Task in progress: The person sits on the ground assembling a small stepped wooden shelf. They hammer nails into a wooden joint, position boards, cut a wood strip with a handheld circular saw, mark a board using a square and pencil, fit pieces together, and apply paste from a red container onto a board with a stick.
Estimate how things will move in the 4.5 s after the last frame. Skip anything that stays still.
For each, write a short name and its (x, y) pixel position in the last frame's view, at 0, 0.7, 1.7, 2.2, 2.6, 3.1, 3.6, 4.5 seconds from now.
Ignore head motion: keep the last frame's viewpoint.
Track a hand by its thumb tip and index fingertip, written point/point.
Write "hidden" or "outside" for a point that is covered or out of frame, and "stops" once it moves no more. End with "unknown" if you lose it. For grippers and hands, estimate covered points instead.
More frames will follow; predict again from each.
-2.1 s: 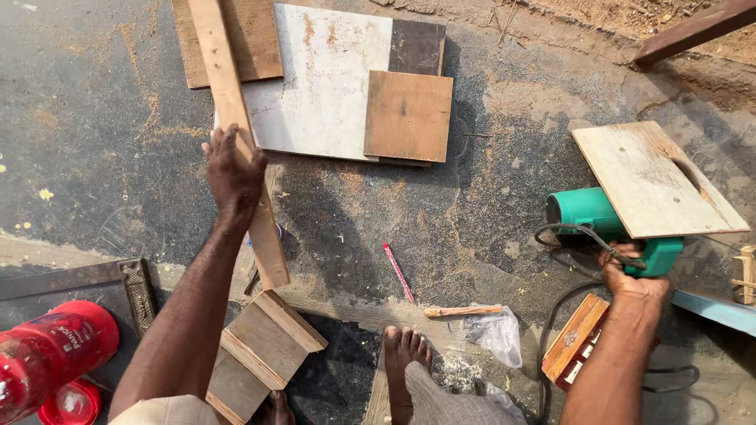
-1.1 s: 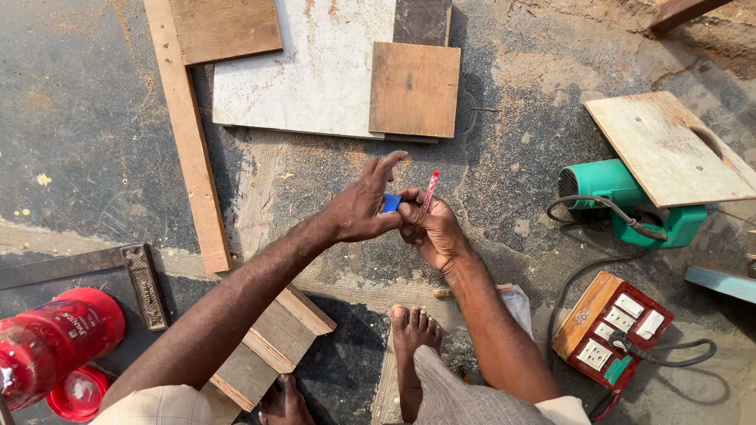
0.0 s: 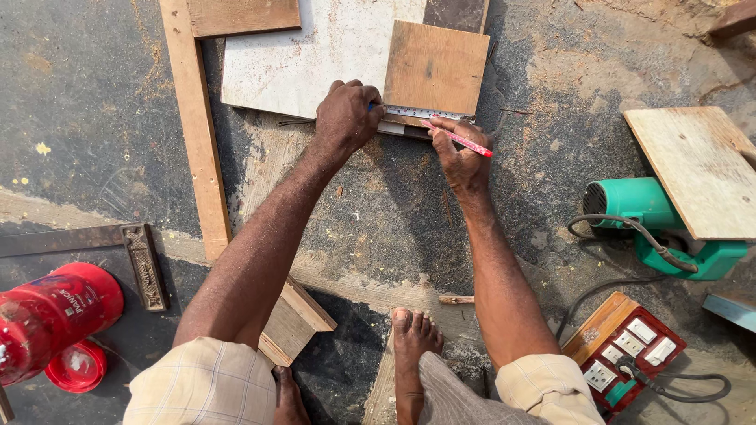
long wooden strip: (193, 100) (193, 100) (193, 100) (193, 100) (193, 100) (193, 100) (193, 100) (386, 78)
red pencil: (458, 139) (461, 135) (511, 164) (477, 69) (477, 66) (477, 63) (504, 98) (531, 107)
blue tape measure: (372, 109) (376, 106) (388, 40) (389, 43) (391, 43) (391, 42) (342, 211) (314, 255)
brown plywood board: (436, 73) (436, 73) (436, 73) (436, 73) (436, 73) (436, 73) (437, 86) (468, 88)
left hand: (381, 112)/(374, 107) (387, 112)/(379, 107) (396, 34)/(391, 32) (398, 37)/(394, 37) (400, 38)/(397, 38) (404, 38)/(398, 35) (357, 208)/(348, 186) (381, 104)/(332, 58)
right hand: (434, 127)/(432, 116) (435, 123)/(436, 118) (492, 146)/(487, 136) (445, 51)/(443, 50) (446, 50)/(444, 49) (452, 41)/(452, 41) (469, 105)/(476, 107) (492, 108)/(498, 109)

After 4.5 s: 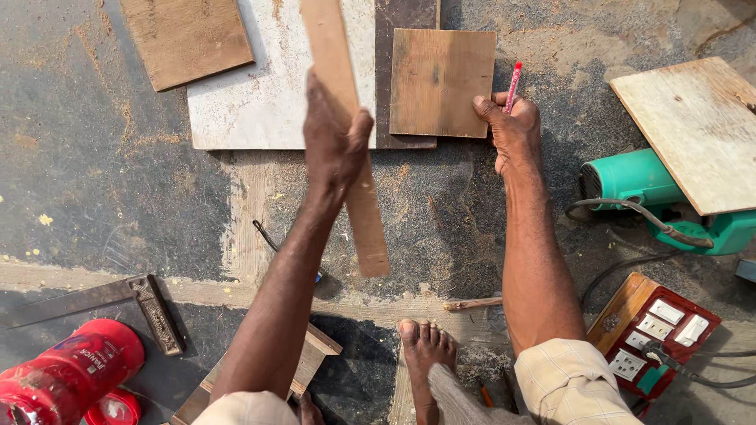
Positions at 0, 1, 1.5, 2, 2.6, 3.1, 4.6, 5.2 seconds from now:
long wooden strip: (340, 100) (416, 69) (416, 67) (420, 65) (421, 64) (421, 62) (420, 65) (422, 59)
green circular saw with plywood base: (673, 179) (673, 179) (673, 179) (673, 179) (673, 179) (673, 179) (509, 193) (509, 180)
red pencil: (513, 90) (432, 173) (434, 177) (431, 178) (431, 178) (435, 218) (435, 264) (435, 264)
left hand: (356, 116)/(300, 79) (417, 79)/(389, 41) (420, 83)/(390, 43) (426, 102)/(396, 44) (417, 79)/(409, 46) (408, 81)/(407, 53) (414, 96)/(418, 59) (414, 100)/(418, 63)
right hand: (472, 97)/(480, 97) (411, 171)/(415, 157) (413, 172)/(416, 161) (414, 170)/(415, 157) (415, 167)/(416, 154) (431, 225)/(424, 226) (490, 250)/(531, 209) (492, 237)/(528, 194)

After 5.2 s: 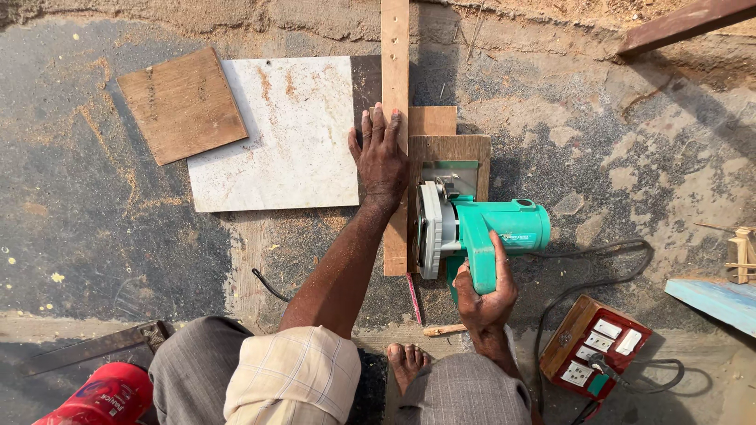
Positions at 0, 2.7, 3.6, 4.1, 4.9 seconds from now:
long wooden strip: (396, 124) (273, 223) stops
green circular saw with plywood base: (475, 224) (592, 207) stops
brown plywood board: (425, 123) (425, 123) (375, 175) (229, 293) (229, 293)
narrow plywood piece: hidden (445, 134) (445, 134) (442, 124) (363, 259)
left hand: (392, 141)/(394, 109) (226, 363)/(244, 345) (424, 348)/(424, 328) outside outside
right hand: (464, 270)/(493, 231) (449, 140)/(470, 125) (385, 150)/(401, 116) (401, 135)/(432, 105) (364, 278)/(371, 238)

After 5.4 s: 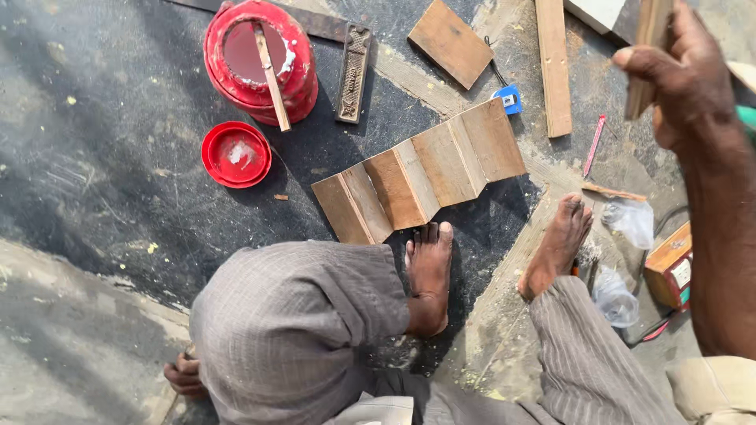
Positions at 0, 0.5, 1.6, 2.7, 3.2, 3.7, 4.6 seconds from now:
narrow plywood piece: (647, 53) outside (555, 169) (608, 132) (597, 128) (610, 136) (601, 120)
stepped wooden shelf: (419, 175) (419, 175) (419, 175) (473, 173) (466, 170) (470, 178) (460, 164)
left hand: (259, 295)/(240, 289) (450, 231)/(457, 215) (369, 158)/(375, 134) (560, 91)/(547, 92) (569, 77)/(556, 79) (571, 80)/(556, 85) (564, 57)/(547, 75)
right hand: (609, 59)/outside (726, 247)/(744, 235) (524, 194)/(563, 154) (571, 160)/(636, 103) (595, 139)/(634, 93) (560, 198)/(629, 139) (554, 174)/(593, 125)

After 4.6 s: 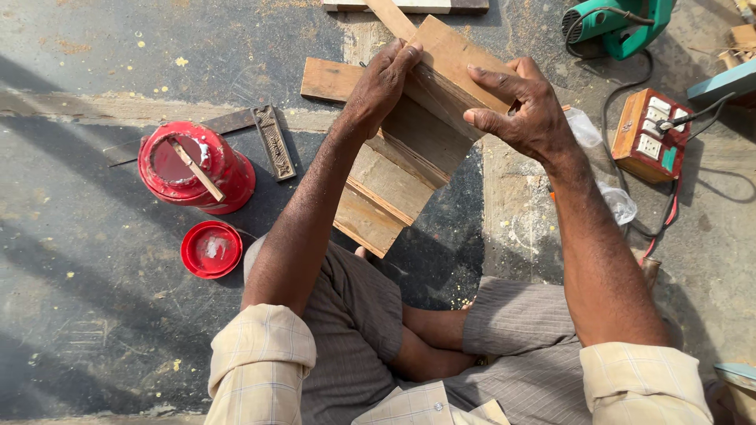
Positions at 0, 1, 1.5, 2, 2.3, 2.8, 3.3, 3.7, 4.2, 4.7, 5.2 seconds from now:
narrow plywood piece: (463, 65) (395, 39) (364, 40) (365, 34) (370, 40) (388, 38) (404, 42) (404, 42) (398, 45) (394, 48) (390, 48)
stepped wooden shelf: (402, 165) (370, 152) (364, 146) (359, 146) (364, 148) (368, 150) (382, 150) (381, 153) (378, 152) (375, 154) (370, 155)
left hand: (414, 43)/(418, 62) (335, 27)/(332, 21) (301, 21)/(314, 28) (303, 25)/(311, 38) (308, 29)/(320, 34) (328, 33)/(340, 46) (349, 41)/(360, 52) (346, 35)/(358, 55) (338, 44)/(351, 60) (336, 47)/(348, 59) (329, 46)/(344, 64)
right hand: (466, 125)/(472, 74) (432, 88)/(435, 64) (407, 82)/(409, 70) (420, 78)/(424, 54) (429, 66)/(424, 55) (440, 70)/(452, 28) (445, 68)/(457, 30) (442, 71)/(456, 33) (439, 74)/(454, 37) (435, 75)/(450, 38) (443, 76)/(447, 38)

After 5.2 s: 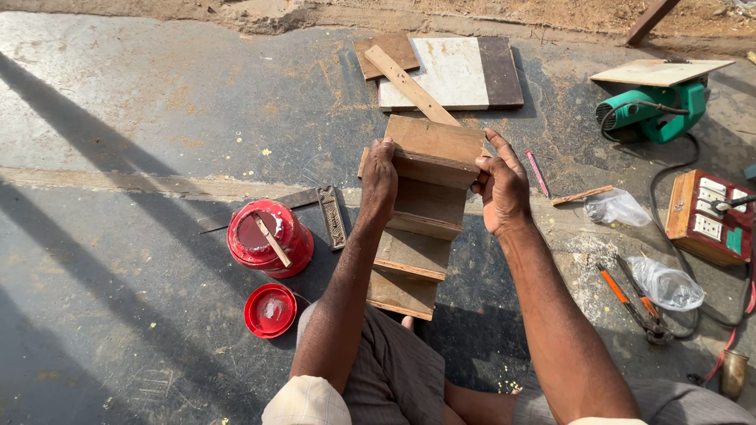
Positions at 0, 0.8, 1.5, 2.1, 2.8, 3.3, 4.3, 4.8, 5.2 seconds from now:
narrow plywood piece: (435, 141) (427, 142) (414, 142) (414, 146) (420, 149) (420, 146) (435, 141) (430, 142) (427, 142)
left hand: (384, 140)/(395, 153) (378, 141)/(384, 150) (373, 149)/(368, 154) (373, 155)/(370, 158) (374, 154)/(373, 164) (358, 147)/(365, 157) (388, 141)/(393, 153) (384, 142)/(389, 153) (380, 144)/(377, 155)
right hand: (482, 162)/(486, 131) (466, 164)/(478, 133) (452, 163)/(463, 131) (453, 168)/(463, 136) (460, 169)/(467, 138) (464, 166)/(472, 136) (477, 163)/(484, 131) (471, 162)/(480, 133) (468, 162)/(476, 134)

